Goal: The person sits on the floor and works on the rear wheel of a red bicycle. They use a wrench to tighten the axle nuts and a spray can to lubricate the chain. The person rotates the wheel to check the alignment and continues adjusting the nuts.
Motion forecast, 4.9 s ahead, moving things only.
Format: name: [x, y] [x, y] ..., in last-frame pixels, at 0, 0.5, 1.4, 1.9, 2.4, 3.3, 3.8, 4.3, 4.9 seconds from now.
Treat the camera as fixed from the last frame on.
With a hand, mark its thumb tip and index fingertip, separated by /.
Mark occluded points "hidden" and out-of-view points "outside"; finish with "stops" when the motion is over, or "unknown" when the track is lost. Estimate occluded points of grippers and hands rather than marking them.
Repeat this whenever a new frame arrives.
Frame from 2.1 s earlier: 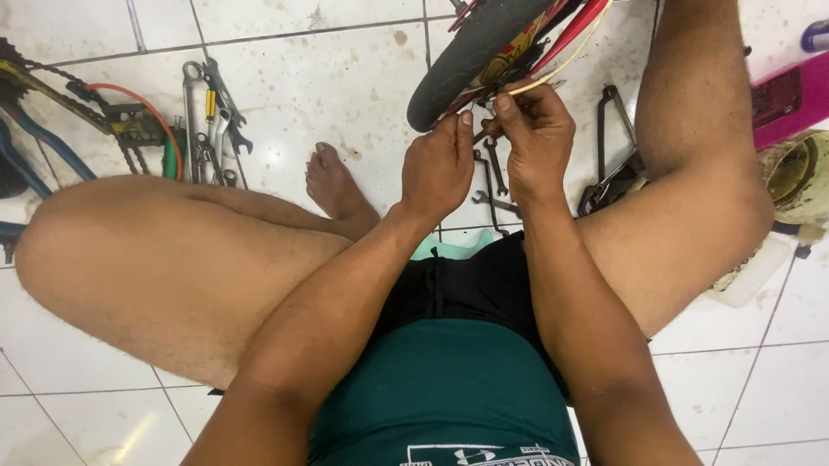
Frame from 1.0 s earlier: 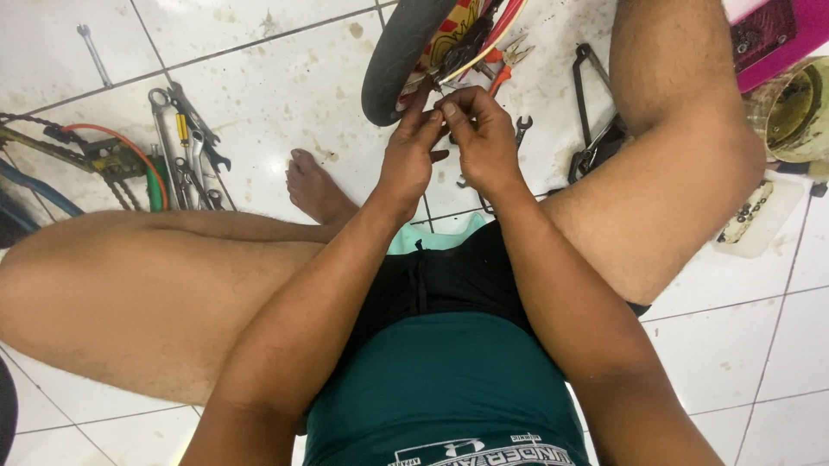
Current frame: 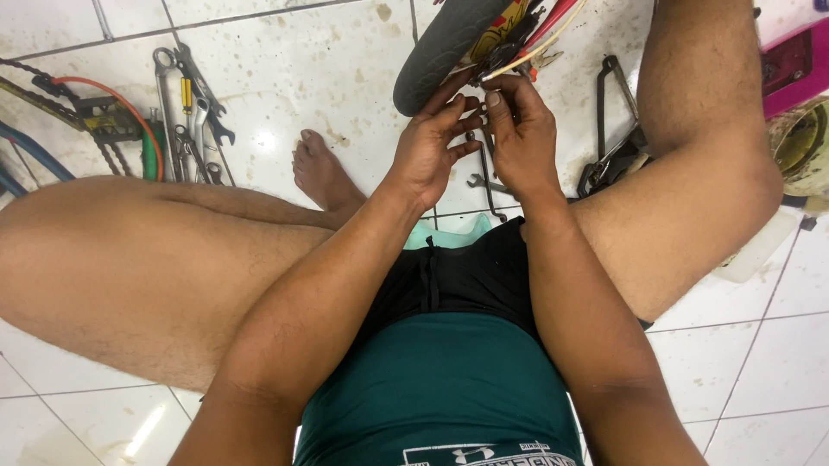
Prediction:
cream brake cable: [541, 47] [543, 41] [557, 34] [556, 34] [533, 48] [526, 49] [519, 56] [529, 47] [529, 48]
left hand: [464, 99]/[472, 72] [471, 101]/[471, 71] [475, 89]/[475, 77] [472, 88]/[473, 73] [459, 102]/[467, 72] [466, 94]/[469, 56] [469, 90]/[472, 56] [469, 80]/[468, 48] [468, 97]/[487, 76]
right hand: [491, 93]/[485, 87] [487, 96]/[487, 84] [488, 92]/[485, 89] [485, 93]/[491, 82] [543, 77]/[553, 76] [468, 109]/[474, 80] [514, 71]/[518, 65] [469, 110]/[478, 96] [493, 118]/[494, 117]

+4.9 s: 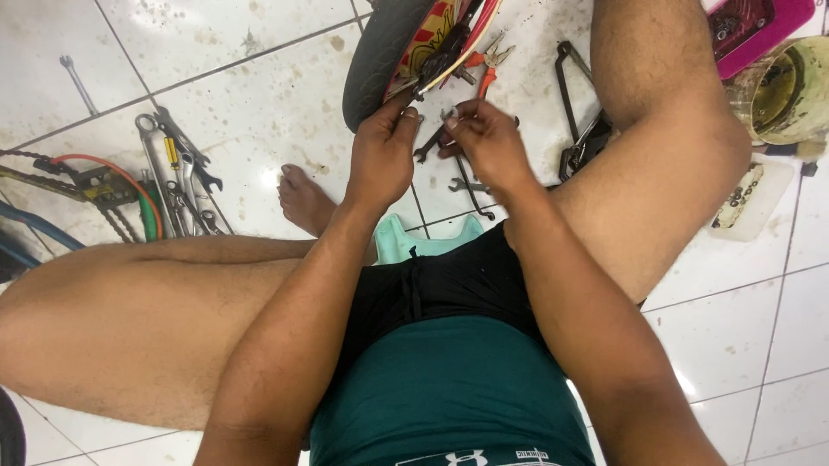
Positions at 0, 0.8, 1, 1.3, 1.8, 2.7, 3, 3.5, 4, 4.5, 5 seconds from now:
small silver wrench: [451, 120] [412, 144] [416, 146] [415, 143] [429, 129] [433, 132] [411, 158] [390, 183] [401, 158] [402, 150] [421, 130]
cream brake cable: [466, 52] [460, 58] [459, 57] [452, 60] [453, 59] [451, 55] [454, 58] [442, 60] [441, 61] [442, 64] [445, 67]
left hand: [412, 109]/[428, 86] [411, 108]/[424, 92] [413, 110]/[427, 93] [404, 112]/[418, 107] [425, 103]/[424, 90] [430, 91]/[425, 116] [423, 99]/[428, 124] [413, 104]/[420, 122] [416, 107]/[421, 122] [413, 104]/[411, 134] [417, 110]/[417, 139]
right hand: [446, 123]/[448, 122] [416, 111]/[404, 119] [418, 107]/[405, 127] [421, 112]/[411, 142] [425, 114]/[424, 148] [435, 141]/[415, 141] [418, 139]/[402, 130] [405, 137]/[394, 143] [411, 125]/[403, 137] [412, 116]/[385, 108] [424, 113]/[406, 141]

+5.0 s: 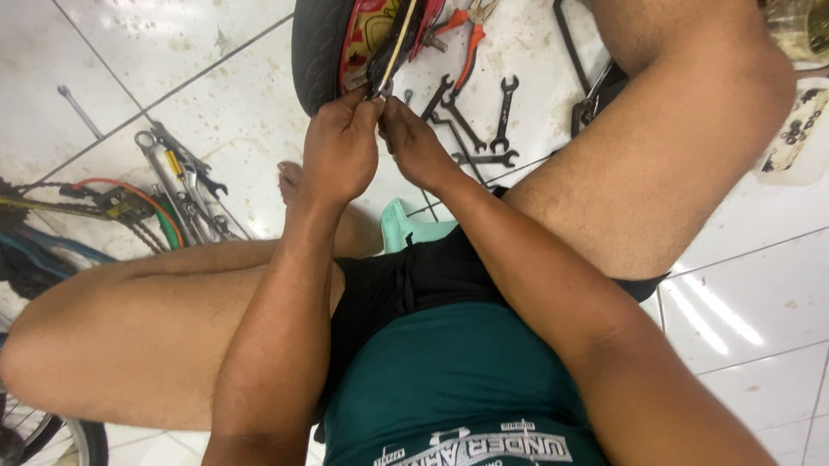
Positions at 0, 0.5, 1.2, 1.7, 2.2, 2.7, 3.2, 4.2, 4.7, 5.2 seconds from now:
small silver wrench: [390, 116] [399, 113] [372, 162] [385, 148] [397, 136] [383, 152] [399, 121] [397, 111] [395, 105] [383, 149]
left hand: [372, 101]/[377, 132] [384, 88]/[386, 93] [389, 85]/[390, 103] [387, 87]/[394, 83] [391, 88]/[395, 94] [393, 85]/[391, 92] [388, 84]/[390, 91] [389, 82]/[392, 87] [389, 78]/[394, 89] [393, 87]/[395, 93]
right hand: [388, 99]/[379, 130] [403, 100]/[389, 137] [382, 88]/[351, 103] [442, 64]/[443, 92] [403, 96]/[389, 136] [389, 79]/[371, 112] [395, 86]/[389, 105] [388, 81]/[357, 99] [397, 89]/[398, 109] [394, 109]/[371, 141]

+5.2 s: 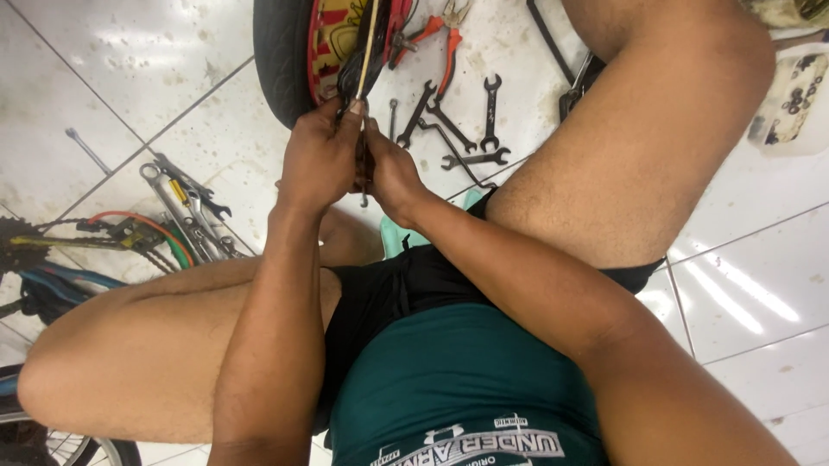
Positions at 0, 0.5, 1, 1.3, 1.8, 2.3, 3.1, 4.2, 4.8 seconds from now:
small silver wrench: [364, 162] [355, 167] [366, 148] [415, 60] [420, 58] [371, 141] hidden [401, 117] [401, 117]
cream brake cable: [368, 48] [368, 49] [366, 54] [368, 54] [379, 36] [376, 42] [376, 55] [406, 5] outside
left hand: [361, 103]/[368, 108] [361, 99]/[369, 103] [357, 104]/[371, 118] [358, 105]/[365, 107] [357, 106]/[360, 109] [333, 135]/[343, 134] [358, 127]/[367, 102] [357, 84]/[359, 99] [358, 74]/[361, 86]
right hand: [371, 122]/[352, 155] [366, 98]/[334, 125] [369, 102]/[347, 146] [421, 61]/[421, 88] [421, 60]/[428, 57] [373, 122]/[368, 117] [377, 99]/[370, 97] outside/[399, 4] outside

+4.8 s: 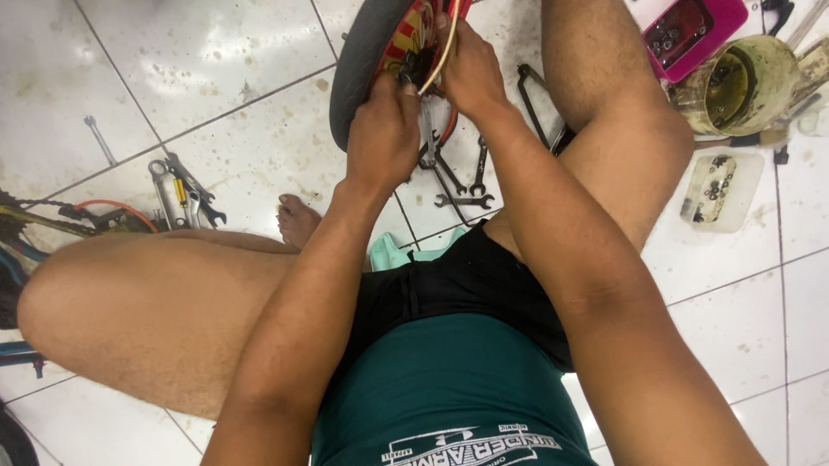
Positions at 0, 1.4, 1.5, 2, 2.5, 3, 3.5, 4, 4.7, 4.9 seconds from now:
cream brake cable: [448, 45] [453, 53] outside stops
left hand: [409, 87]/[406, 99] [408, 119]/[408, 104] [398, 114]/[405, 108] [387, 107]/[410, 120] [402, 108]/[407, 111] [413, 106]/[410, 100] [407, 97]/[399, 93] [402, 94]/[399, 90] [393, 99]/[389, 86] [393, 102]/[394, 86]
right hand: [442, 17]/[435, 43] [454, 79]/[453, 95] [444, 105]/[448, 114] [435, 122]/[436, 127] [424, 126]/[425, 124] [425, 122]/[422, 125] [420, 108]/[416, 95] [412, 98]/[408, 96] [405, 93]/[391, 89] [399, 98]/[398, 91]

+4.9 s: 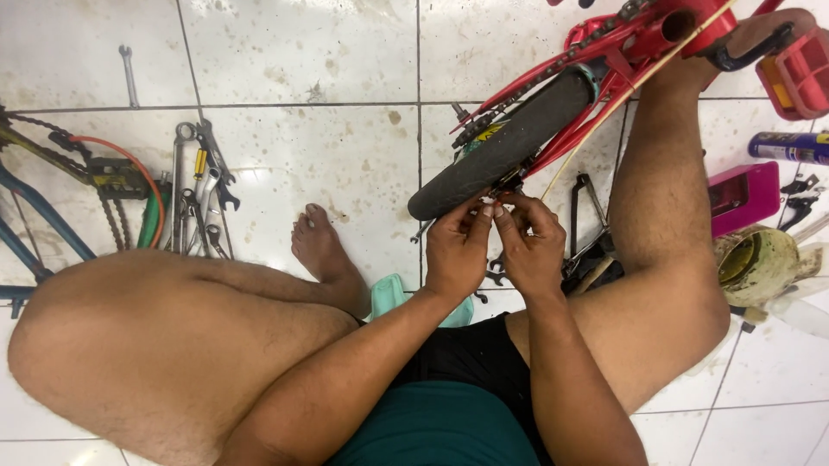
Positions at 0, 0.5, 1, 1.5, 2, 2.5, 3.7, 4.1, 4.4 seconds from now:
small metal cable adjuster bolt: [492, 203] [487, 201] [487, 202] [487, 203] [485, 220] [484, 236] [503, 205] [495, 199] [493, 198]
left hand: [488, 208]/[492, 189] [479, 208]/[491, 198] [472, 209]/[488, 199] [477, 220]/[487, 201] [527, 257]/[519, 240] [476, 222]/[484, 235] [502, 197]/[500, 191] [498, 197]/[501, 194] [495, 199]/[501, 197]
right hand: [495, 206]/[497, 199] [490, 199]/[494, 195] [495, 194]/[489, 205] [491, 201]/[493, 203] [498, 249]/[511, 220] [484, 240]/[482, 235] [509, 209]/[509, 205] [501, 198]/[500, 196] [497, 197]/[496, 196]

